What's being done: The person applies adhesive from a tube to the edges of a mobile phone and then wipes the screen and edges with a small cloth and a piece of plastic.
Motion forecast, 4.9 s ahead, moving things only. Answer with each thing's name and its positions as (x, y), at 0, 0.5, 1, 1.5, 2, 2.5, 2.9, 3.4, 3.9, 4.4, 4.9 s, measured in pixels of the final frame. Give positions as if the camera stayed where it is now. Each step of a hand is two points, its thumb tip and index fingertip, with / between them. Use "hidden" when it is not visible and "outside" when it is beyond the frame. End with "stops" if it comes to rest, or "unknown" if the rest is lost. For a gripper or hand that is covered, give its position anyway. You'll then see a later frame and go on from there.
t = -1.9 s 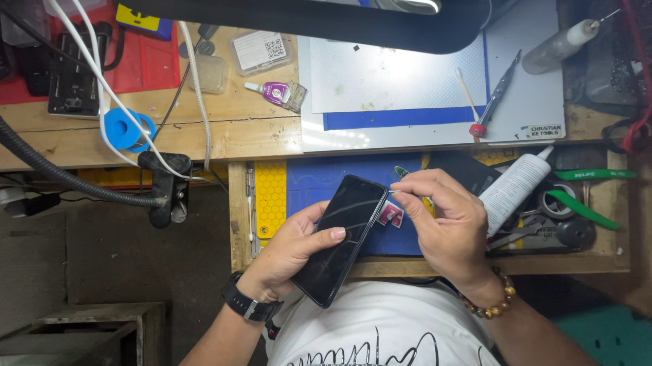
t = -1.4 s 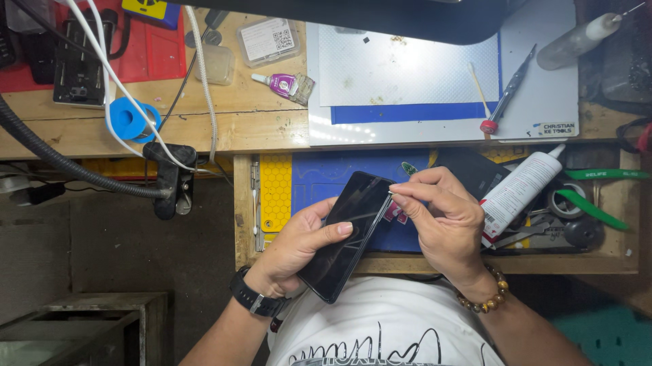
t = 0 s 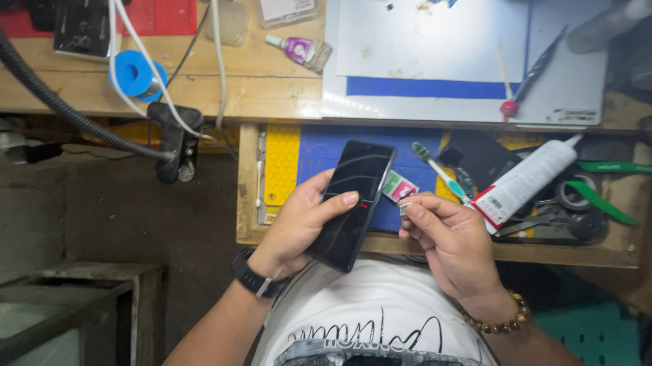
black smartphone: (350, 206) (349, 219) (348, 220) (342, 203) (348, 200) (348, 198) (349, 201) (340, 209) (342, 214) stops
small folded white wipe: (403, 209) (410, 177) (393, 179) (359, 240) (360, 241) (347, 265) (340, 280) (420, 168) (433, 163) (440, 174) (411, 167)
left hand: (354, 194)/(362, 175) (355, 210)/(360, 184) (352, 211)/(359, 185) (344, 191)/(354, 168) (348, 189)/(358, 173) (348, 187)/(357, 175) (351, 188)/(353, 170) (344, 205)/(343, 173) (346, 209)/(345, 175) (349, 210)/(349, 178) (351, 211)/(351, 177)
right hand: (415, 210)/(403, 206) (420, 181)/(414, 171) (397, 188)/(398, 176) (367, 244)/(362, 234) (366, 244)/(363, 238) (361, 266)/(347, 264) (352, 281)/(343, 276) (429, 168)/(427, 161) (446, 170)/(441, 159) (449, 171)/(447, 163) (442, 175)/(449, 168)

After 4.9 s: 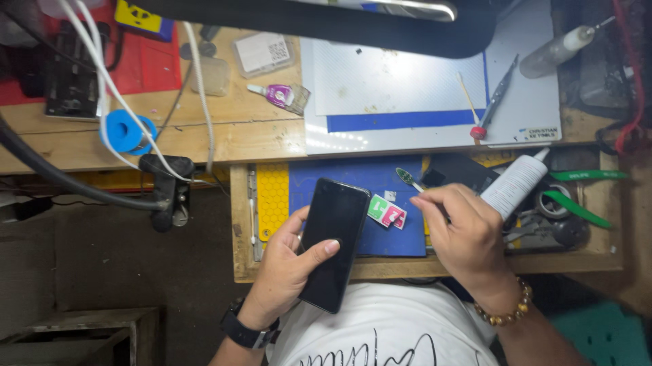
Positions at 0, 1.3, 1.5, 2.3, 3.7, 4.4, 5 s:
black smartphone: (332, 245) (335, 228) (332, 223) (313, 210) (312, 211) (309, 209) (314, 211)
left hand: (335, 243)/(333, 209) (340, 228)/(325, 200) (341, 225)/(326, 194) (319, 208)/(301, 183) (318, 209)/(299, 179) (319, 211)/(300, 182) (322, 211)/(305, 181)
right hand: (417, 199)/(422, 193) (367, 229)/(362, 198) (369, 221)/(366, 188) (355, 255)/(344, 223) (352, 238)/(339, 205) (351, 246)/(340, 213) (349, 223)/(337, 189)

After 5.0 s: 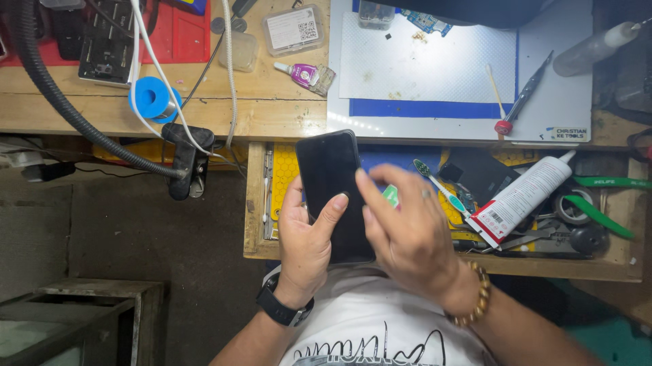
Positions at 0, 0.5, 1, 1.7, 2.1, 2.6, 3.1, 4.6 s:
black smartphone: (335, 196) (334, 197) (338, 200) (344, 206) (351, 211) (355, 215) (339, 186) (345, 193)
left hand: (344, 197)/(329, 166) (342, 198)/(325, 166) (346, 201)/(329, 171) (351, 208)/(336, 176) (357, 211)/(343, 180) (364, 215)/(350, 182) (347, 189)/(332, 159) (352, 189)/(338, 161)
right hand: (370, 210)/(363, 174) (369, 218)/(362, 183) (374, 243)/(367, 206) (376, 181)/(374, 147) (384, 193)/(382, 159) (390, 185)/(389, 152) (384, 242)/(374, 214) (344, 268)/(379, 160)

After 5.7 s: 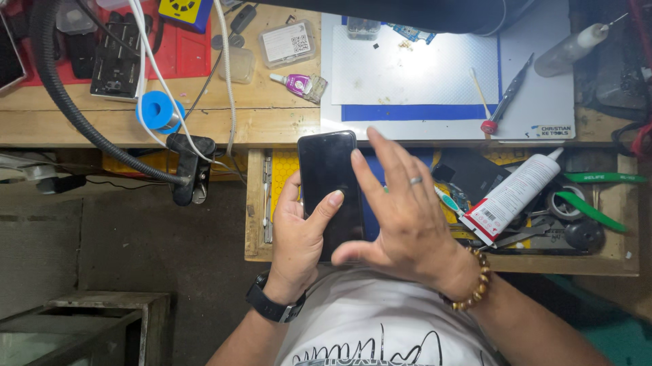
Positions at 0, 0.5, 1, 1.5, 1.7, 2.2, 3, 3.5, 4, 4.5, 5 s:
black smartphone: (332, 197) (332, 202) (334, 214) (334, 206) (331, 203) (333, 186) (358, 185) (359, 233) (361, 234) (359, 239) (357, 240)
left hand: (338, 195)/(326, 167) (336, 199)/(326, 170) (338, 205)/(336, 176) (336, 196)/(337, 176) (331, 193)/(332, 175) (336, 180)/(325, 159) (300, 175)/(329, 171) (354, 225)/(368, 206) (359, 209)/(369, 194) stops
right hand: (333, 260)/(362, 155) (335, 259)/(363, 149) (354, 256)/(370, 154) (358, 346)/(351, 246) (349, 322)/(359, 240) (358, 247)/(357, 213) (398, 207)/(391, 189) (390, 216)/(377, 197) (375, 213)/(389, 182) (364, 229)/(368, 182) (373, 240)/(374, 185)

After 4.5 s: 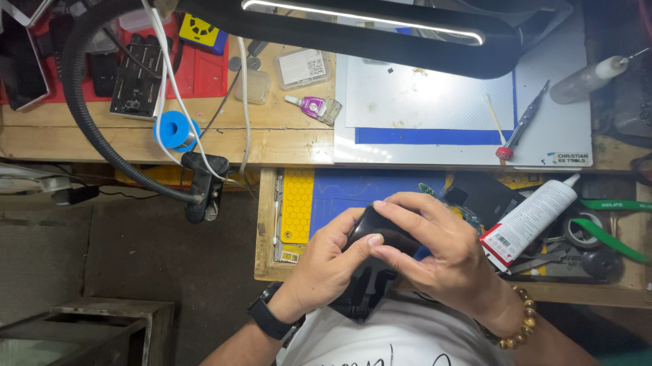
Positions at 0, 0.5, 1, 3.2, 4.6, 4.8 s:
black smartphone: (373, 262) (370, 263) (366, 264) (311, 250) (393, 227) (391, 224)
left hand: (376, 237)/(386, 218) (373, 235)/(382, 218) (367, 234)/(379, 218) (314, 242)/(318, 239) (382, 193)/(389, 184) (379, 194)/(386, 185)
right hand: (379, 252)/(383, 207) (387, 265)/(390, 210) (391, 267)/(392, 213) unknown

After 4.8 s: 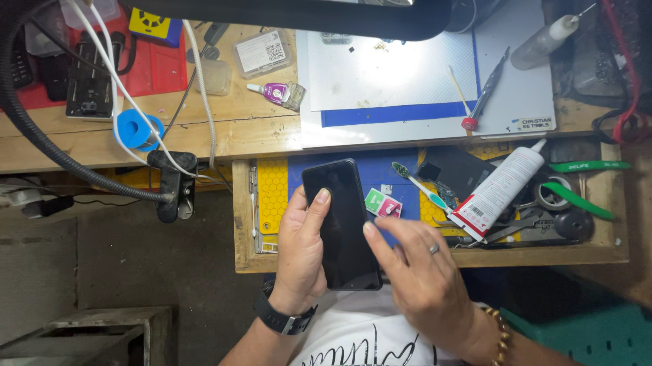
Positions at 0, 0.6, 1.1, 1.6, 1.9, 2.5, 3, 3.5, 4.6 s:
black smartphone: (341, 224) (342, 226) (337, 228) (331, 228) (329, 229) (327, 228) stops
left hand: (325, 193)/(334, 182) (323, 195)/(332, 184) (317, 197)/(327, 184) (312, 197)/(321, 182) (310, 197)/(320, 181) (308, 197)/(317, 181) (308, 197)/(318, 180) (305, 197)/(315, 180) (303, 196)/(313, 179)
right hand: (392, 244)/(369, 214) (393, 230)/(364, 198) (391, 245)/(360, 214) (391, 255)/(357, 227) (381, 236)/(350, 206) (381, 246)/(350, 220) (379, 225)/(346, 200) (381, 235)/(347, 210) (377, 240)/(344, 215)

